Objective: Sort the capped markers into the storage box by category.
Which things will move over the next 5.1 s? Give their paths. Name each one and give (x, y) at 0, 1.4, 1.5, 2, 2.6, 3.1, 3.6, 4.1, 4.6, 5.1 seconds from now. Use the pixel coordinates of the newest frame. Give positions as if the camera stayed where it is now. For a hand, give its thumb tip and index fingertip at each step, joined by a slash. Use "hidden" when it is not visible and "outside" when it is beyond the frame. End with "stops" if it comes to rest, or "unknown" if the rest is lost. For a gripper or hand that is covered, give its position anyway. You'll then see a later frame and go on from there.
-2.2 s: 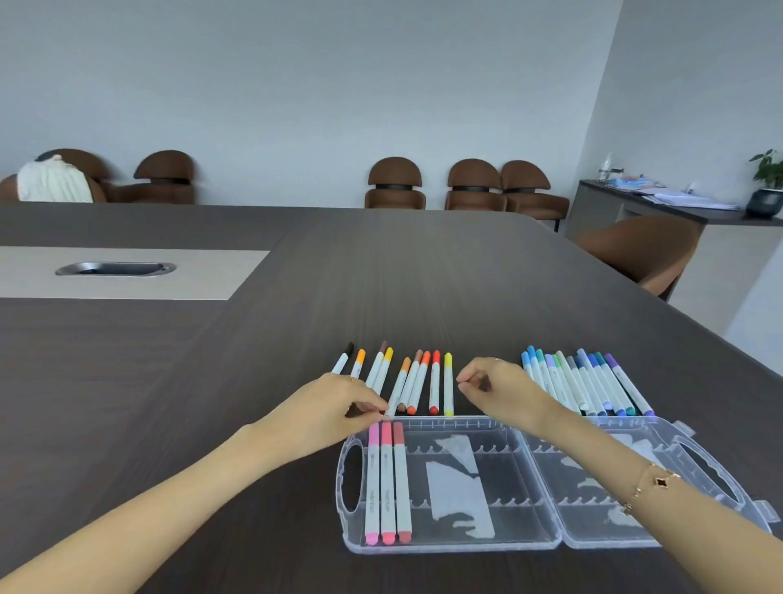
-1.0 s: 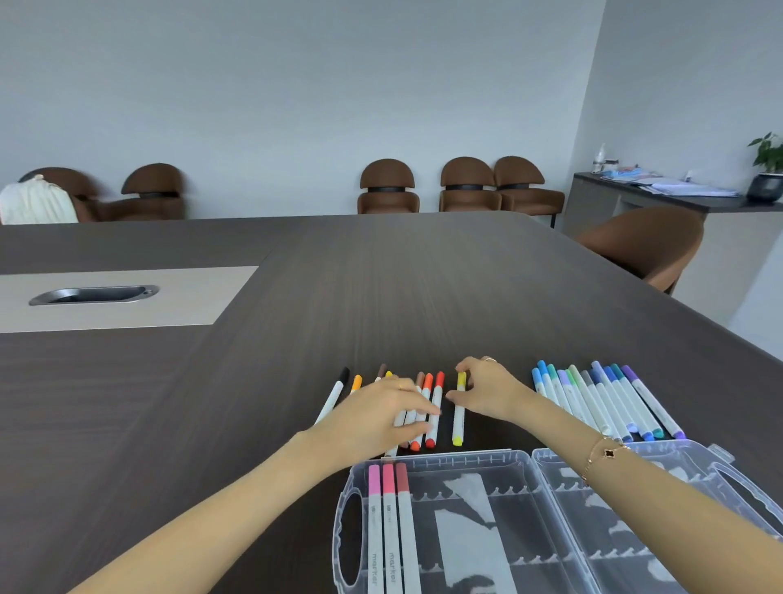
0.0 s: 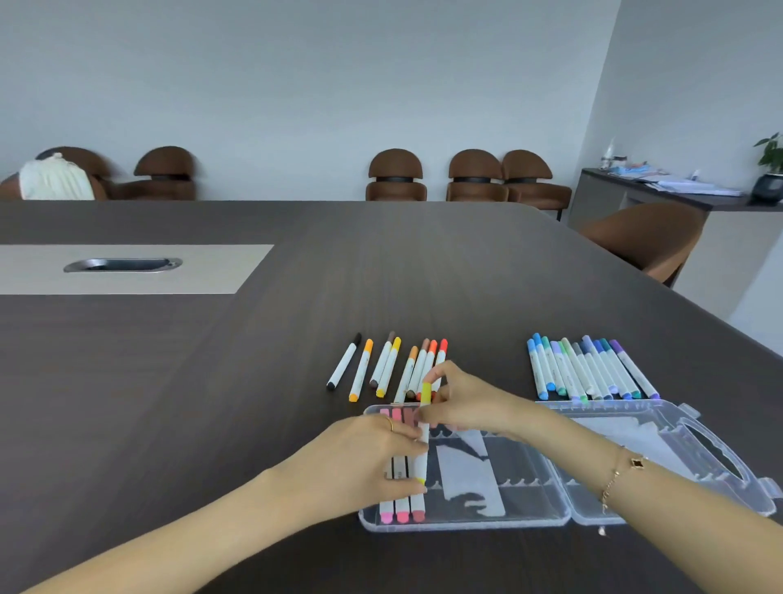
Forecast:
golden yellow marker: (389, 366) (389, 366) (389, 366) (393, 347) (390, 357) (431, 440) (439, 456) stops
orange marker: (361, 370) (361, 370) (361, 370) (361, 370) (361, 370) (361, 370) (361, 370) (361, 370) (363, 362) (378, 355)
left hand: (433, 477)/(445, 432) (385, 388)/(393, 371) (385, 384)/(395, 368) (388, 385)/(398, 371) (391, 388)/(396, 372) (456, 485)/(461, 457) (456, 491)/(472, 470) (430, 472)/(459, 449) (361, 399)/(370, 384) (377, 391)/(384, 385)
right hand: (410, 416)/(418, 384) (430, 342)/(424, 344) (430, 339)/(424, 339) (405, 342)/(398, 347) (392, 332)/(395, 340) (417, 401)/(415, 394) (427, 415)/(423, 396) (426, 415)/(422, 388) (376, 340)/(375, 328) (382, 327)/(376, 325)

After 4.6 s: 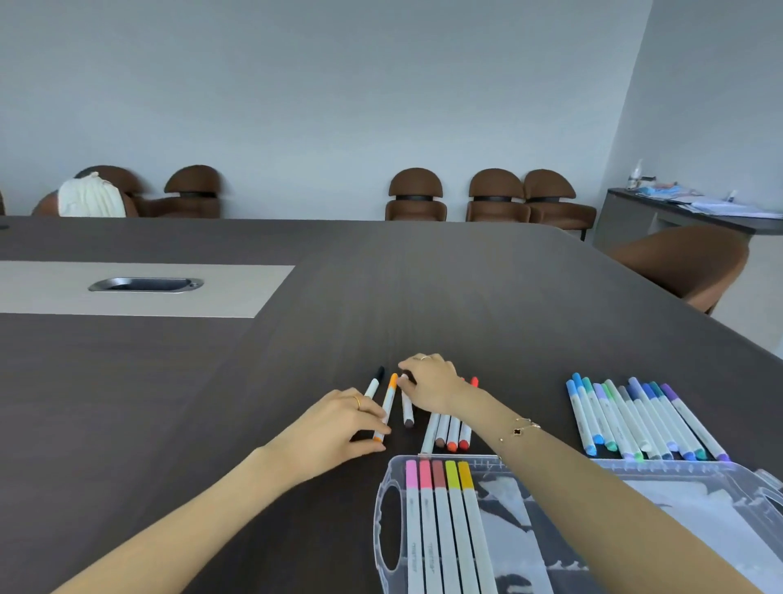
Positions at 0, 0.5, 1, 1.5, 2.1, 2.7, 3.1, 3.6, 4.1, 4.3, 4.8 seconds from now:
orange marker: (387, 404) (406, 401) (503, 550) (517, 560) (525, 574) stops
ochre marker: (431, 432) (431, 432) (431, 432) (431, 432) (431, 432) (431, 432) (439, 413) (529, 520) (550, 579) (549, 583) (548, 564)
left hand: (384, 446)/(394, 428) (405, 445)/(411, 433) (524, 591)/(526, 539) (523, 584)/(530, 544) (470, 495)/(491, 476) (427, 446)/(440, 435) (433, 441)/(441, 427) (536, 547)/(535, 507) (536, 585)/(537, 554) (535, 569)/(532, 551) (453, 445)/(462, 430)
right hand: (399, 376)/(399, 362) (407, 363)/(400, 360) (461, 461)/(451, 447) (472, 479)/(461, 454) (475, 461)/(463, 438) (447, 390)/(443, 376) (440, 378)/(434, 381) (486, 439)/(484, 432) (484, 486)/(478, 466) (486, 491)/(477, 460) (483, 403)/(476, 388)

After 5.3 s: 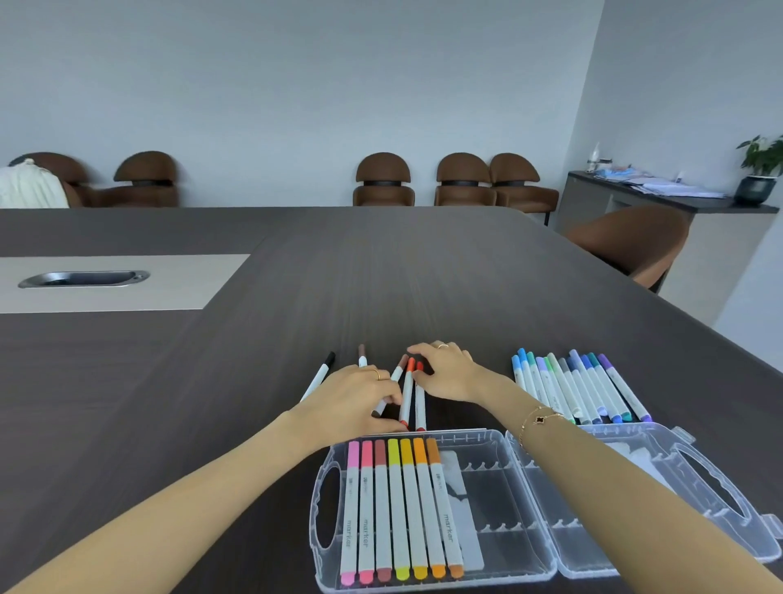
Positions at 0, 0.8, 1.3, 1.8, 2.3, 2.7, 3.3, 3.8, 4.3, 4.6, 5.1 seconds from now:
orange-red marker: (407, 393) (449, 462) (457, 488) (456, 484) (463, 511) stops
red marker: (420, 399) (420, 399) (420, 399) (420, 399) (420, 390) (430, 384) (473, 493) (470, 487) (472, 489) (476, 502) (476, 502)
left hand: (409, 422)/(404, 397) (477, 520)/(477, 474) (491, 559)/(498, 508) (478, 533)/(490, 510) (423, 418)/(437, 409) (438, 411)/(444, 390) (496, 558)/(499, 500) (495, 539)/(487, 519) (493, 521)/(493, 498) (391, 421)/(405, 409) (387, 410)/(396, 395)
right hand: (413, 371)/(407, 348) (428, 420)/(433, 417) (437, 458)/(434, 443) (440, 465)/(437, 447) (422, 369)/(418, 354) (420, 356)/(426, 352) (458, 450)/(459, 438) (454, 466)/(452, 428) (456, 470)/(448, 428) (445, 395)/(440, 380) (401, 351)/(401, 346)

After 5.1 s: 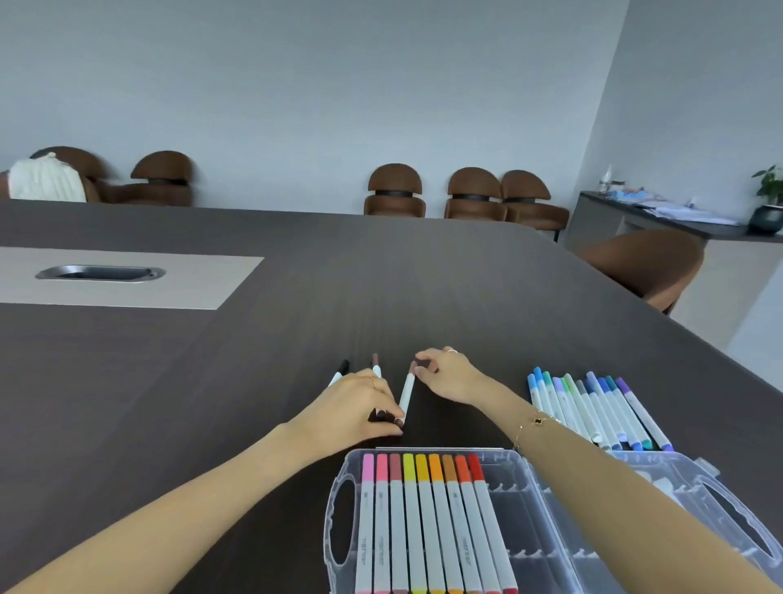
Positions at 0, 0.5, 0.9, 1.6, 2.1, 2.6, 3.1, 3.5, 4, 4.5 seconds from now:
light brown marker: (406, 393) (456, 423) (507, 513) (511, 526) (526, 526) stops
dark brown marker: (376, 366) (376, 366) (376, 366) (376, 366) (376, 366) (376, 366) (376, 366) (380, 386) (496, 459) (526, 513)
left hand: (404, 424)/(412, 410) (479, 451)/(481, 432) (544, 571)/(537, 529) (536, 560)/(540, 536) (509, 524)/(524, 501) (477, 501)/(495, 488) (384, 420)/(395, 407) (392, 411)/(399, 403) (529, 517)/(534, 481) (572, 577)/(569, 540)
right hand: (417, 365)/(416, 359) (433, 381)/(442, 386) (480, 463)/(485, 452) (483, 482)/(480, 457) (479, 480)/(474, 457) (477, 486)/(470, 460) (417, 371)/(410, 364) (375, 357)/(385, 364) (474, 422)/(477, 411) (498, 471)/(489, 438)

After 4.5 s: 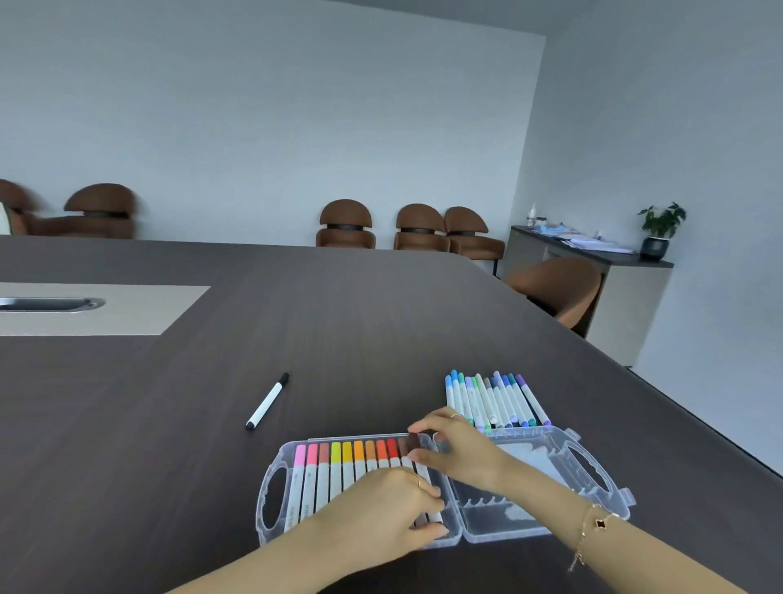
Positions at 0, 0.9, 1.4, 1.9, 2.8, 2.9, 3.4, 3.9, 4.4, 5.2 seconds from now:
black marker: (267, 402) (267, 402) (283, 406) (397, 430) (443, 485) (444, 484) (449, 484) (459, 450) stops
light blue marker: (449, 392) (449, 392) (449, 392) (449, 392) (449, 392) (449, 392) (449, 392) (449, 392) (447, 405) (460, 483)
left hand: (452, 514)/(457, 492) (265, 427)/(278, 402) (275, 427)/(291, 412) (418, 464)/(425, 435) (460, 508)/(465, 493) (461, 508)/(466, 495) (462, 502)/(456, 503) (452, 423)/(462, 404) (462, 426)/(462, 406) (487, 526)/(486, 486)
right hand: (408, 449)/(404, 425) (323, 385)/(323, 370) (290, 383)/(295, 368) (385, 402)/(384, 390) (415, 447)/(416, 436) (414, 450)/(416, 435) (417, 453)/(417, 430) (482, 383)/(472, 387) (447, 378)/(441, 377) (445, 446)/(446, 443)

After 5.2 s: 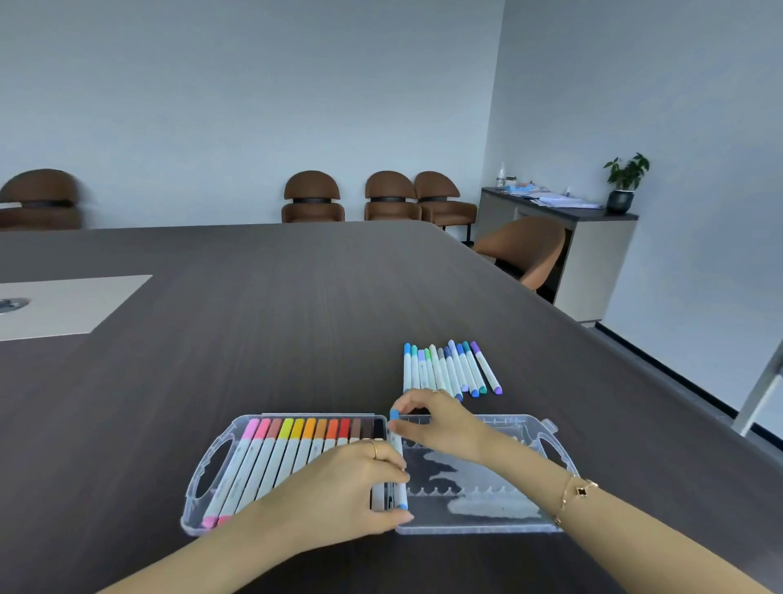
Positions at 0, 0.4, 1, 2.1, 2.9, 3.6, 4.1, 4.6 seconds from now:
light blue marker: (399, 461) (399, 471) (400, 443) stops
sky blue marker: (407, 369) (407, 369) (407, 369) (414, 448) stops
royal blue marker: (467, 370) (467, 370) (467, 370) (467, 370) (467, 370) (467, 372) (468, 366) (429, 459)
left hand: (419, 504)/(423, 461) (416, 492)/(429, 472) (406, 387)/(418, 365) (432, 486)/(448, 460) (434, 433)/(441, 423) (481, 388)/(475, 357) (483, 383)/(488, 364) (456, 498)/(472, 463)
right hand: (387, 423)/(390, 419) (394, 434)/(389, 416) (434, 351)/(423, 345) (403, 421)/(407, 405) (455, 366)/(449, 366) (464, 349)/(456, 340) (461, 346)/(461, 341) (420, 430)/(419, 411)

